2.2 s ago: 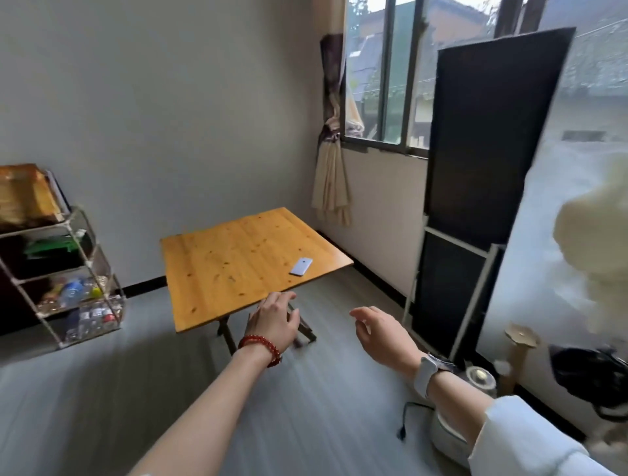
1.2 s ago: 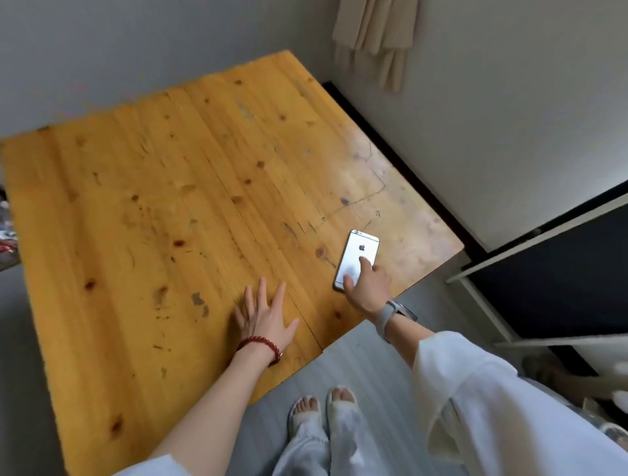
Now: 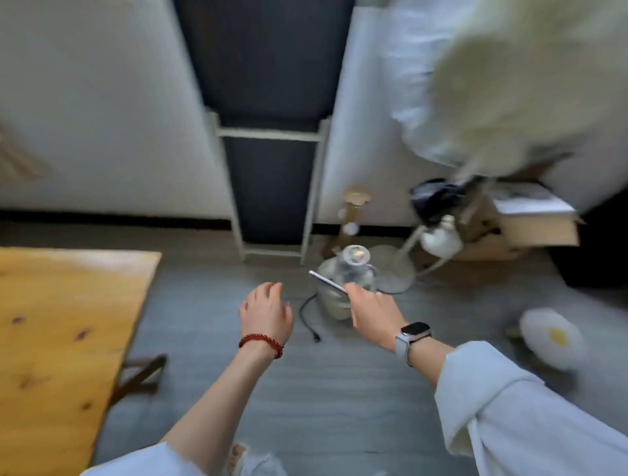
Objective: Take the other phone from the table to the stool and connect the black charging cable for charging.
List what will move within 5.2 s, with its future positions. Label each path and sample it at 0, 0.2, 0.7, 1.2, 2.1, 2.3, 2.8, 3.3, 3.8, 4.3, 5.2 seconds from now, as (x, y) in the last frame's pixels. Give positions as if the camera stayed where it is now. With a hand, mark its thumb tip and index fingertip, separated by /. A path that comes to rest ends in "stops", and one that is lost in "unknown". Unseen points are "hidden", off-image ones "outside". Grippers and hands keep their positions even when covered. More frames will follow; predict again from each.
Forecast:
silver iPhone: (332, 285) (524, 326) outside outside outside outside outside outside stops
left hand: (286, 301)/(279, 283) (479, 318)/(472, 297) outside outside outside outside outside outside outside outside outside
right hand: (359, 298)/(350, 291) (565, 358)/(547, 333) outside outside outside outside outside outside outside outside outside

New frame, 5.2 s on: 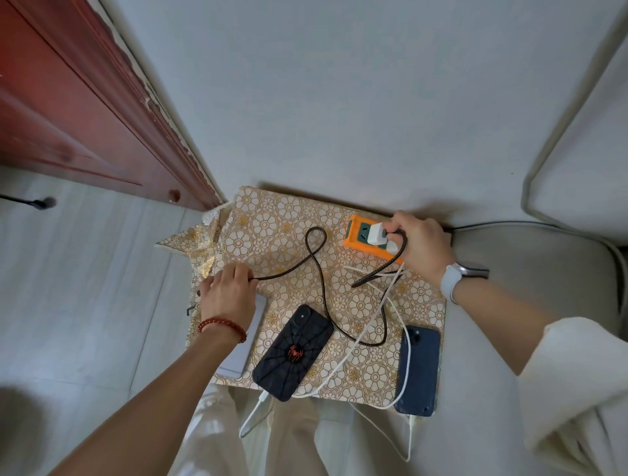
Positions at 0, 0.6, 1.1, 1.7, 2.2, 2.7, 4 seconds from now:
black charging cable: (314, 255) (320, 245) (323, 240) (267, 288) (177, 342) (173, 368) (201, 363)
left hand: (251, 278)/(247, 279) (259, 267)/(256, 267) (263, 264)/(260, 266) (167, 357)/(170, 370) (52, 433)/(53, 450) outside/(127, 453) (85, 438)/(111, 465)
right hand: (394, 234)/(390, 228) (393, 234)/(381, 226) (394, 233)/(376, 222) (281, 292)/(281, 288) outside/(129, 453) outside outside

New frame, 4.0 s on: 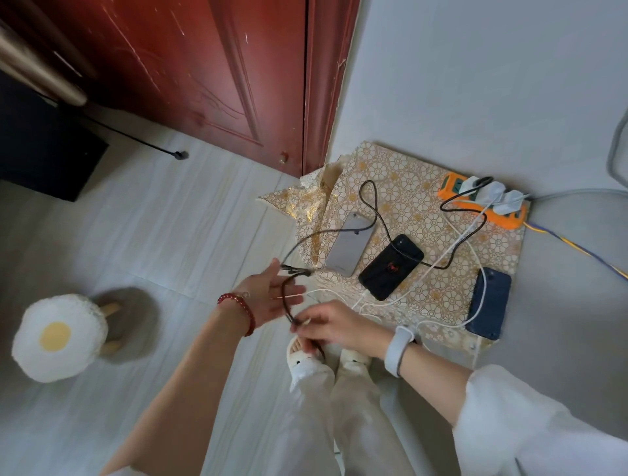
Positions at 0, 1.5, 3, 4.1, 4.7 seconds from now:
silver iPhone: (348, 244) (348, 244) (351, 255) (322, 248) (336, 264)
black charging cable: (373, 218) (365, 218) (367, 210) (363, 207) (356, 213)
left hand: (283, 264)/(297, 283) (322, 267)/(329, 263) (367, 256)/(354, 270) (348, 254)/(329, 265) (334, 288)/(316, 257)
right hand: (298, 329)/(290, 331) (346, 282)/(329, 283) (364, 289)/(368, 305) (340, 283)/(338, 301) (376, 274)/(383, 246)

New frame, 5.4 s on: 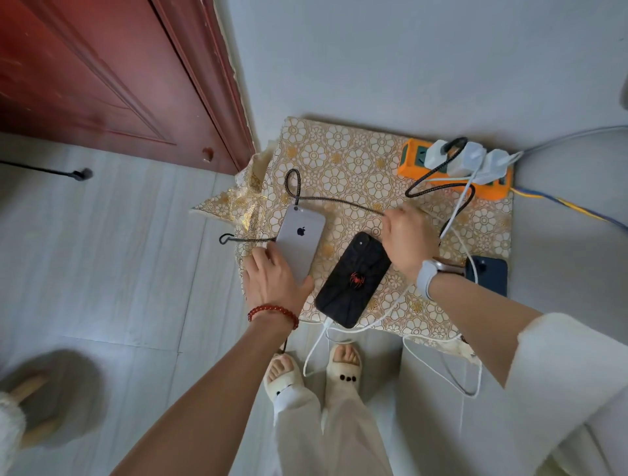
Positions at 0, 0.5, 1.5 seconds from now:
black charging cable: (319, 199) (306, 173) (302, 185)
left hand: (309, 271)/(270, 249) (314, 278)/(281, 238) (309, 290)/(293, 248)
right hand: (390, 215)/(389, 213) (373, 198)/(374, 200) (345, 322)/(338, 272)

